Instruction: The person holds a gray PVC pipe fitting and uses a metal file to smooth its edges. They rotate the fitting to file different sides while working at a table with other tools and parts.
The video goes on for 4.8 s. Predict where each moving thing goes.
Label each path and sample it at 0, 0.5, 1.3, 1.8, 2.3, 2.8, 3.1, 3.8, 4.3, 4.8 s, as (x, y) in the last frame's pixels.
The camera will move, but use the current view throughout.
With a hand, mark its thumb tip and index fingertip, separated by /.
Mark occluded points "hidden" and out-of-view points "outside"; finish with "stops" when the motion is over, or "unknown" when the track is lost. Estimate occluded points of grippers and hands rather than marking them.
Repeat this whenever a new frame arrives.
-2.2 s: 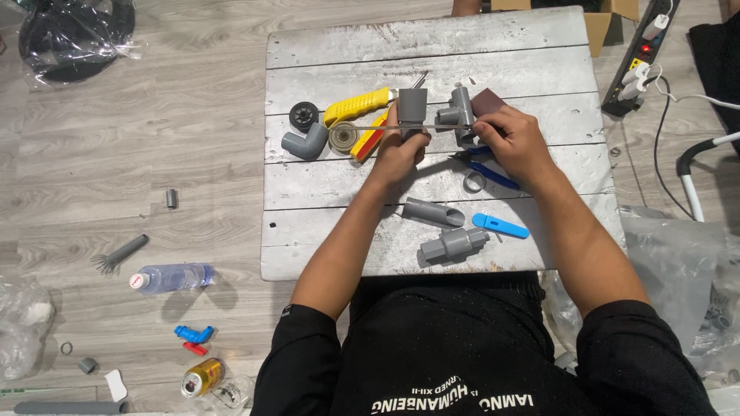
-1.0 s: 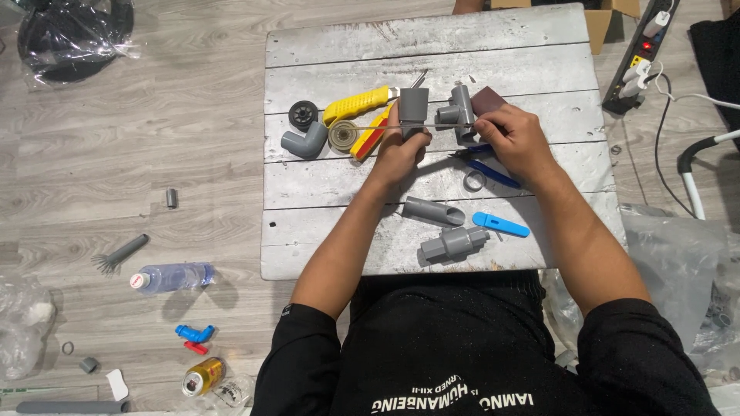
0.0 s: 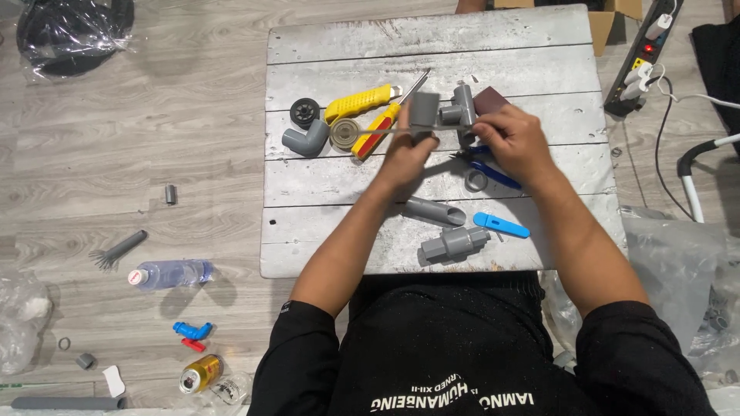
gray flattened PVC pipe fitting: (423, 116) (424, 115) (416, 111) (430, 118) (429, 118) (432, 119) (433, 119) (431, 119) (410, 107) (405, 104)
long thin metal file: (414, 129) (413, 128) (414, 125) (407, 132) (400, 134) (402, 134) (400, 138) (401, 135) (403, 127) (409, 116)
left hand: (435, 144)/(416, 96) (435, 144)/(415, 97) (432, 138)/(408, 94) (440, 143)/(421, 101) (444, 142)/(421, 96) (449, 140)/(426, 96) (448, 143)/(426, 95) (446, 147)/(426, 99) (425, 132)/(403, 91) (420, 129)/(396, 92)

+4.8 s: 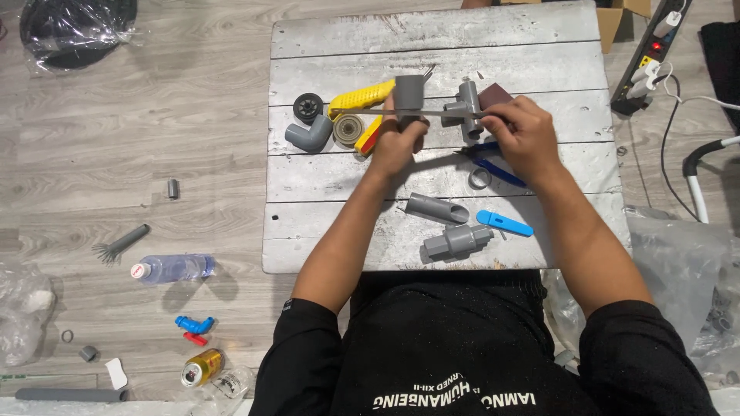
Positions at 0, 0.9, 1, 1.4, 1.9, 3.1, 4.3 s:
gray flattened PVC pipe fitting: (409, 101) (419, 107) (419, 107) (419, 107) (420, 107) (434, 116) (428, 111)
long thin metal file: (414, 113) (413, 119) (413, 119) (412, 119) (412, 119) (399, 132) (404, 126)
left hand: (424, 127)/(400, 89) (433, 133)/(412, 92) (433, 132)/(411, 92) (432, 133)/(410, 92) (432, 132)/(409, 91) (447, 142)/(422, 93) (440, 136)/(416, 86)
right hand: (481, 114)/(488, 113) (480, 114)/(484, 115) (479, 114)/(483, 116) (479, 114)/(483, 116) (479, 114)/(483, 116) (465, 131)/(470, 120) (473, 123)/(477, 118)

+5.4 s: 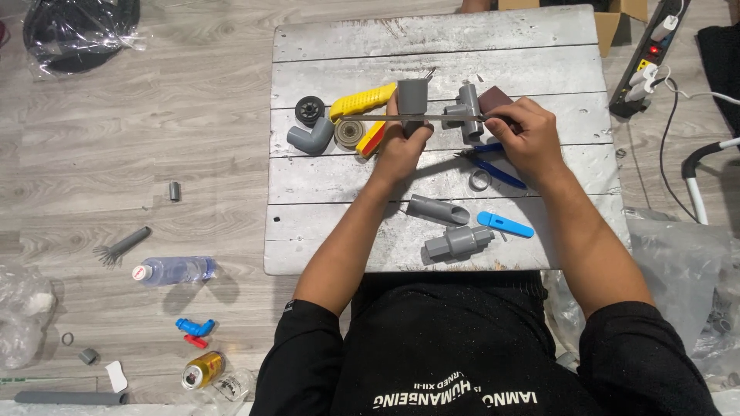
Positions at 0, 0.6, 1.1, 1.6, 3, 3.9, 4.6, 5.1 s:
gray flattened PVC pipe fitting: (412, 105) (413, 106) (415, 107) (415, 107) (408, 103) (437, 121) (401, 99) (399, 101)
long thin metal file: (416, 118) (417, 118) (417, 118) (418, 119) (422, 113) (408, 136) (423, 109) (421, 111)
left hand: (431, 136)/(401, 95) (432, 134)/(405, 92) (432, 136)/(406, 95) (433, 137)/(407, 96) (425, 130)/(398, 90) (456, 147)/(431, 101) (419, 123)/(396, 89) (419, 126)/(398, 93)
right hand: (485, 113)/(490, 115) (484, 113)/(491, 116) (484, 114)/(489, 116) (484, 115)/(489, 117) (492, 110)/(498, 107) (472, 127)/(475, 124) (496, 105)/(501, 108) (492, 104)/(496, 110)

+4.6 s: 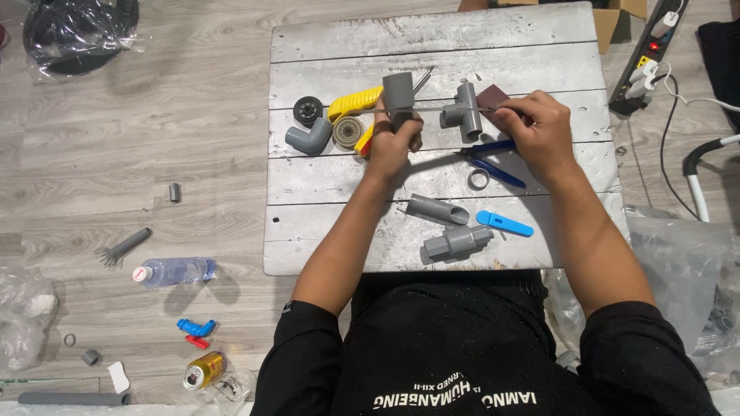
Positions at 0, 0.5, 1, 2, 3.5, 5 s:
gray flattened PVC pipe fitting: (399, 99) (397, 101) (396, 101) (409, 108) (423, 113) (427, 101)
long thin metal file: (421, 109) (420, 111) (422, 111) (417, 117) (446, 68) (419, 102)
left hand: (417, 123)/(393, 88) (417, 126)/(396, 93) (416, 129)/(395, 96) (424, 136)/(402, 98) (427, 110)/(416, 94) (432, 116)/(421, 107)
right hand: (494, 105)/(500, 107) (490, 103)/(495, 109) (490, 105)/(495, 111) (484, 111)/(490, 115) (508, 93)/(498, 113) (489, 108)/(486, 112)

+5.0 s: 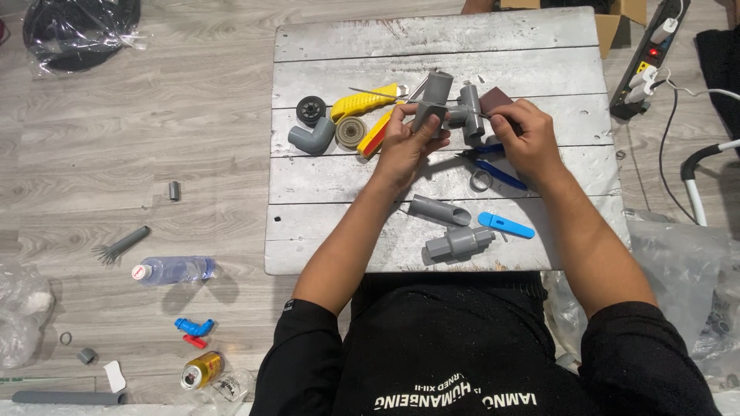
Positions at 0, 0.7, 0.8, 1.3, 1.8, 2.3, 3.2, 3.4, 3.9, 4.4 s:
gray flattened PVC pipe fitting: (431, 102) (421, 109) (420, 110) (437, 120) (431, 118) (416, 110) (432, 119) stops
long thin metal file: (423, 103) (420, 113) (418, 112) (396, 109) (395, 103) (402, 108) (395, 112) (401, 121) (406, 120) (407, 121)
left hand: (437, 117)/(425, 108) (439, 134)/(424, 124) (437, 133)/(421, 119) (453, 154)/(440, 135) (450, 151)/(436, 134) (434, 138)/(423, 125) (443, 143)/(428, 123) (442, 141)/(426, 119) stops
right hand: (493, 110)/(489, 114) (489, 126)/(492, 124) (486, 127)/(491, 129) (470, 133)/(485, 140) (465, 137)/(482, 141) (475, 135)/(490, 138) (468, 136)/(471, 127) (480, 136)/(478, 127) (482, 130)/(481, 132) (484, 132)/(487, 142)

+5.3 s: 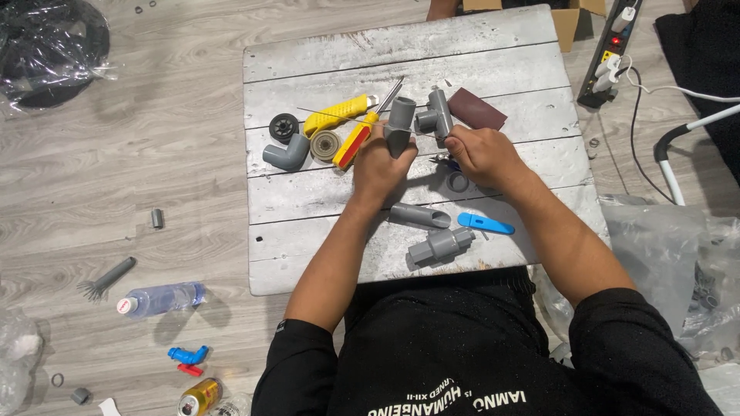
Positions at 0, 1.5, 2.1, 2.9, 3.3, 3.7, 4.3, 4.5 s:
long thin metal file: (377, 124) (377, 121) (378, 121) (380, 118) (384, 122) (375, 135) (385, 134) (385, 137)
left hand: (414, 144)/(393, 126) (405, 141)/(387, 126) (404, 140)/(387, 126) (409, 133)/(386, 121) (413, 135)/(385, 111) (423, 150)/(409, 135) (426, 151)/(413, 140) (425, 153)/(411, 145)
right hand: (446, 134)/(457, 148) (449, 130)/(462, 146) (449, 132)/(461, 147) (452, 129)/(465, 145) (455, 129)/(468, 145) (449, 129)/(464, 151) (460, 124)/(468, 149) (464, 127)/(473, 151)

